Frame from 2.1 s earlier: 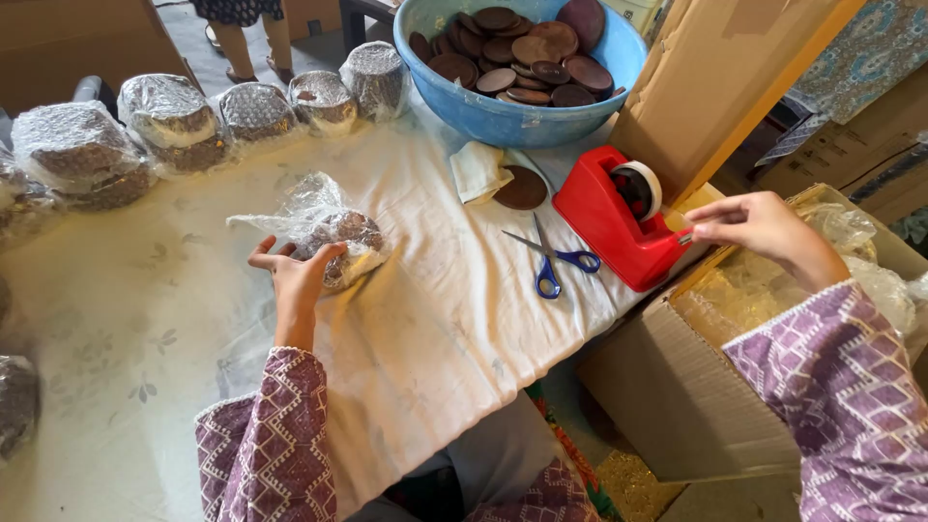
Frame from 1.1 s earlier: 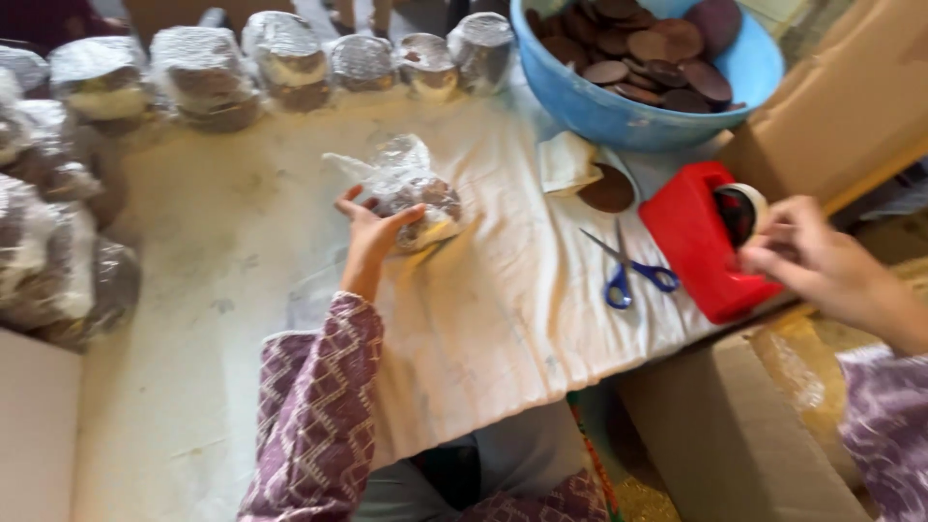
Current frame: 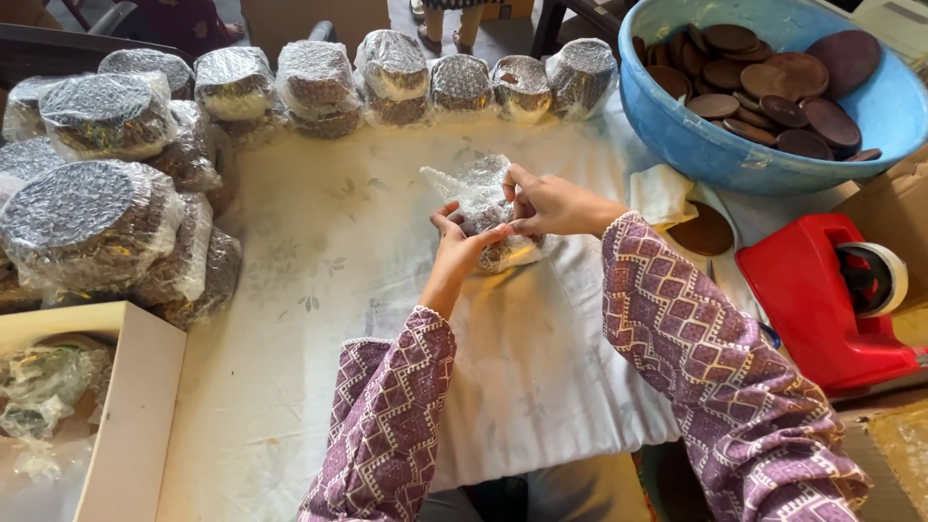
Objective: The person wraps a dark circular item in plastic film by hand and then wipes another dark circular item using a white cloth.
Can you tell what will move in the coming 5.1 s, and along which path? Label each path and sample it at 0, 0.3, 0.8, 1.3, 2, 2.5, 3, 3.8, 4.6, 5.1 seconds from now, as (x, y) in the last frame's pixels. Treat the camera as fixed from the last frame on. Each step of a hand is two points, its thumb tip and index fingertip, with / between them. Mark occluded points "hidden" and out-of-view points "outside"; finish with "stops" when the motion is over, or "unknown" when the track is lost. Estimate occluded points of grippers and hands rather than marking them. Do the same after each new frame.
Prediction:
dark round item in plastic wrap: (497, 229) (494, 230) (498, 236) (499, 231) (502, 234) (504, 233) (508, 233) (527, 232) (515, 228) (516, 209)
strip of clear tape: (509, 207) (507, 207) (506, 213) (512, 215) (529, 218) (549, 218) hidden hidden hidden hidden
left hand: (503, 225)/(451, 206) (501, 225)/(456, 204) (478, 211)/(453, 207) (502, 233)/(449, 206) (502, 235)/(448, 211) (502, 234)/(449, 209) (472, 212)/(435, 209) (467, 183)/(455, 157) (468, 214)/(476, 225) (544, 272)/(520, 246)
right hand: (510, 227)/(515, 199) (510, 229)/(512, 197) (508, 233)/(511, 201) (509, 235)/(537, 210) (528, 234)/(561, 218) (551, 229)/(577, 221) (554, 224)/(549, 232) (536, 276)/(558, 195) (566, 211)/(562, 197) (559, 252)/(581, 200)

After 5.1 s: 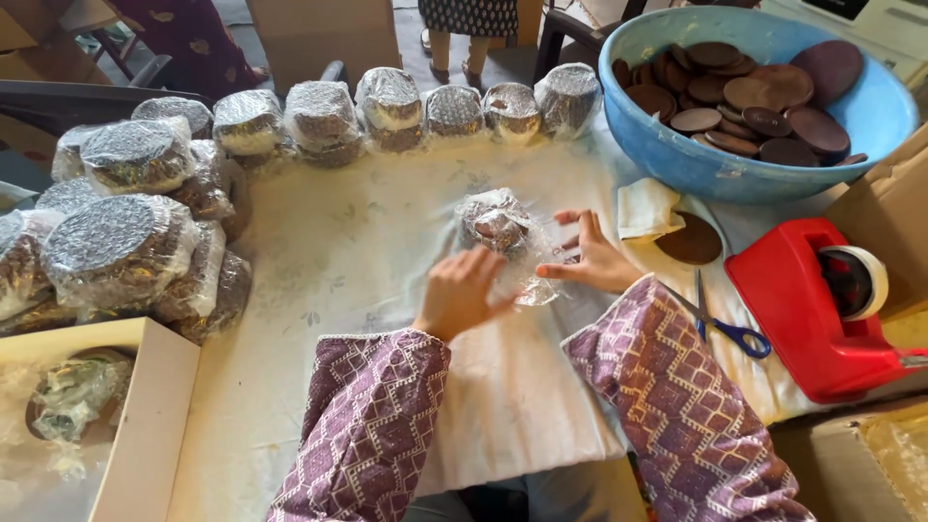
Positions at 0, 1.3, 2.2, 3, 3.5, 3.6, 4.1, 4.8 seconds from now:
left hand: (522, 288)/(499, 263) (521, 277)/(514, 276) (510, 270)/(513, 266) (513, 295)/(508, 293) (528, 301)/(516, 294) (533, 300)/(529, 271) (539, 324)/(528, 272) (533, 294)/(533, 276)
right hand: (541, 267)/(563, 216) (541, 293)/(534, 270) (551, 285)/(547, 259) (545, 298)/(543, 282) (544, 291)/(541, 283) (543, 297)/(546, 288) (552, 274)/(532, 252) (547, 290)/(538, 267)

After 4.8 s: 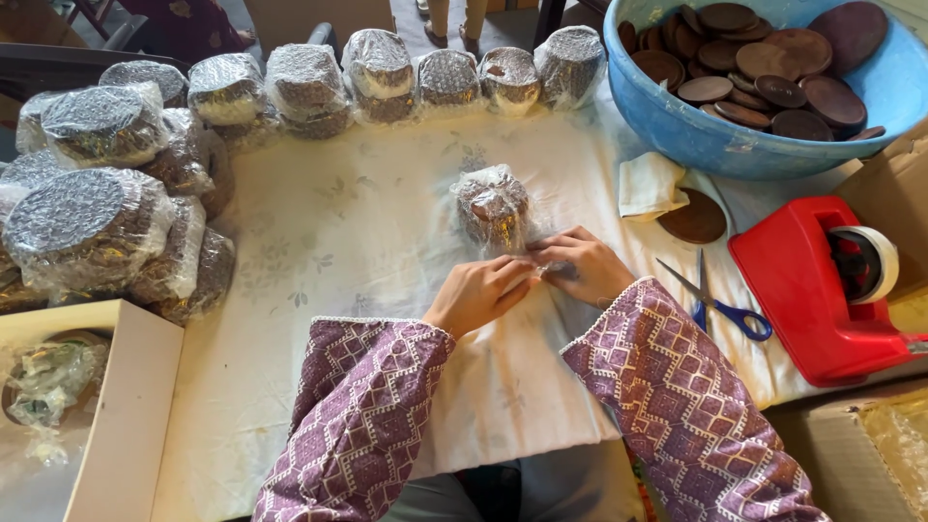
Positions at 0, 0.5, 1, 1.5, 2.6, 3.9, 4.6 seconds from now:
left hand: (530, 285)/(530, 266) (543, 316)/(533, 258) (544, 317)/(533, 260) (544, 316)/(533, 259) (544, 315)/(535, 259) (470, 269)/(466, 267) (528, 299)/(519, 263)
right hand: (545, 279)/(536, 256) (552, 252)/(567, 242) (543, 256)/(542, 242) (568, 270)/(561, 241) (578, 260)/(573, 257) (537, 266)/(533, 244) (541, 267)/(534, 240)

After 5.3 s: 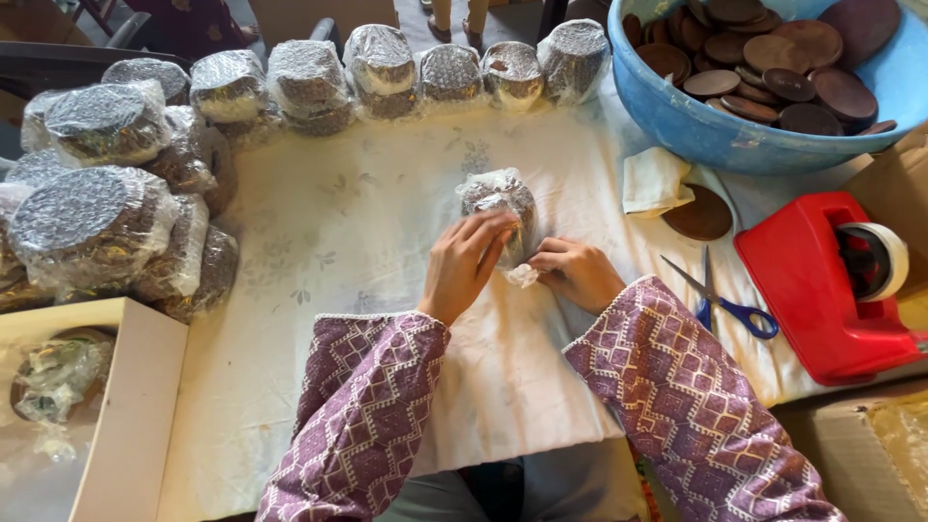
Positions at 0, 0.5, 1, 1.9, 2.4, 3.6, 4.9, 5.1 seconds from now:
dark round item in plastic wrap: (497, 209) (503, 217) (501, 218) (504, 219) (499, 218) (509, 224) (531, 240) (523, 237)
left hand: (507, 234)/(511, 217) (514, 250)/(529, 207) (522, 253)/(495, 231) (501, 220)/(490, 217) (496, 216)/(482, 164) (516, 215)/(502, 183) (542, 283)/(536, 196) (542, 281)/(519, 185)
right hand: (536, 276)/(532, 264) (537, 270)/(529, 260) (535, 245)/(531, 230) (528, 234)/(531, 226) (514, 221)/(520, 190) (548, 197)/(564, 185) (520, 206)/(541, 177) (525, 210)/(534, 185)

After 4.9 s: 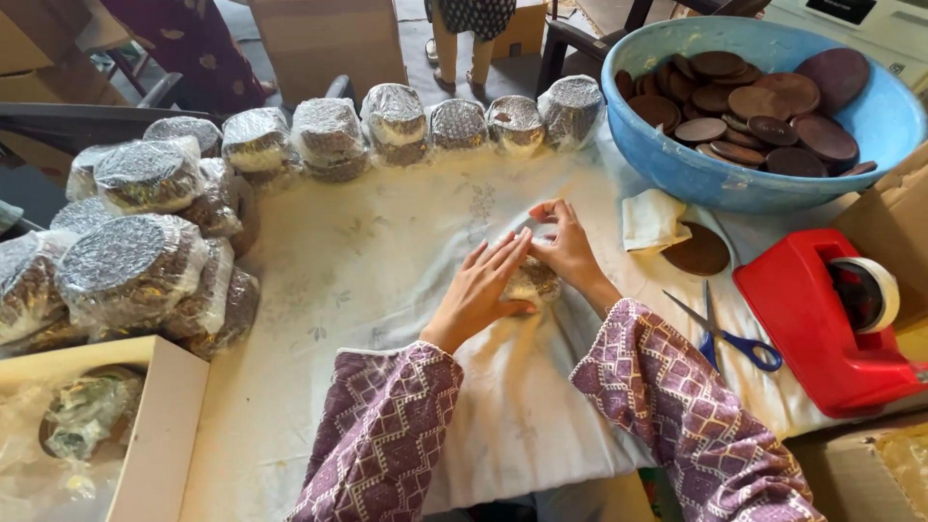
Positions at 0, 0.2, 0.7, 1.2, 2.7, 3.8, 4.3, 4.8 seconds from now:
dark round item in plastic wrap: (525, 271) (516, 269) (510, 264) stops
small scrap of clear plastic: hidden hidden hidden hidden (697, 170) (717, 160) (654, 127) (643, 141)
left hand: (536, 312)/(527, 231) (536, 309)/(511, 221) (535, 298)/(497, 214) (534, 296)/(511, 240) stops
right hand: (515, 240)/(533, 213) (518, 243)/(526, 220) (534, 259)/(520, 231) (524, 262)/(522, 254) (696, 154)/(704, 145) (723, 162)/(723, 158) (654, 123)/(659, 118) (645, 140)/(660, 131)

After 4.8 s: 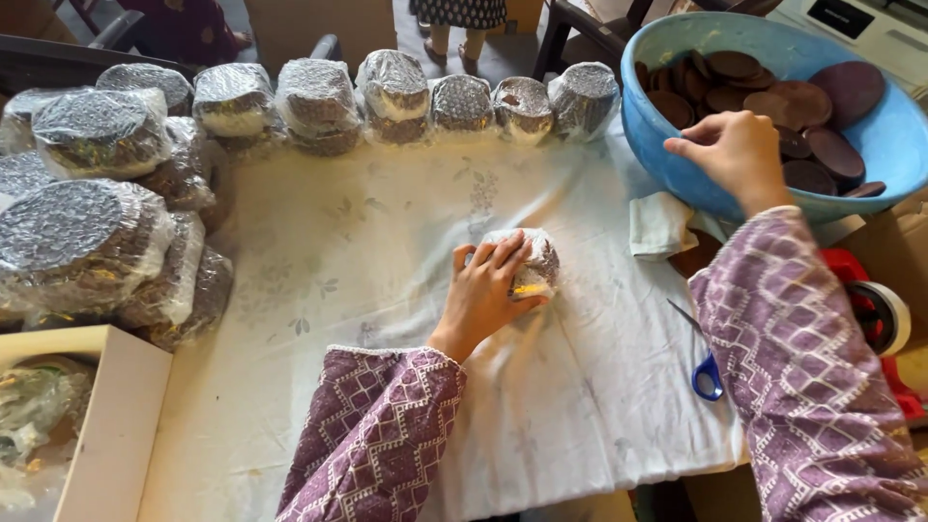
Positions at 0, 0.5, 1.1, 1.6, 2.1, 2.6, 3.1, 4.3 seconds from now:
dark round item in plastic wrap: (522, 264) (522, 265) (520, 265) (534, 263) (530, 277) (527, 284) stops
small scrap of clear plastic: (668, 145) (716, 114) (532, 197) (340, 283) outside hidden hidden hidden
left hand: (548, 302)/(528, 244) (547, 301)/(527, 243) (546, 301)/(525, 244) (535, 282)/(531, 250) (558, 313)/(535, 252) (552, 321)/(533, 263) (547, 323)/(525, 264) (544, 320)/(526, 261)
right hand: (672, 144)/(687, 136) (726, 107)/(725, 108) (687, 147)/(694, 149) (360, 281)/(352, 264) (58, 460)/(52, 455) (48, 440)/outside outside (926, 382)/(911, 394)

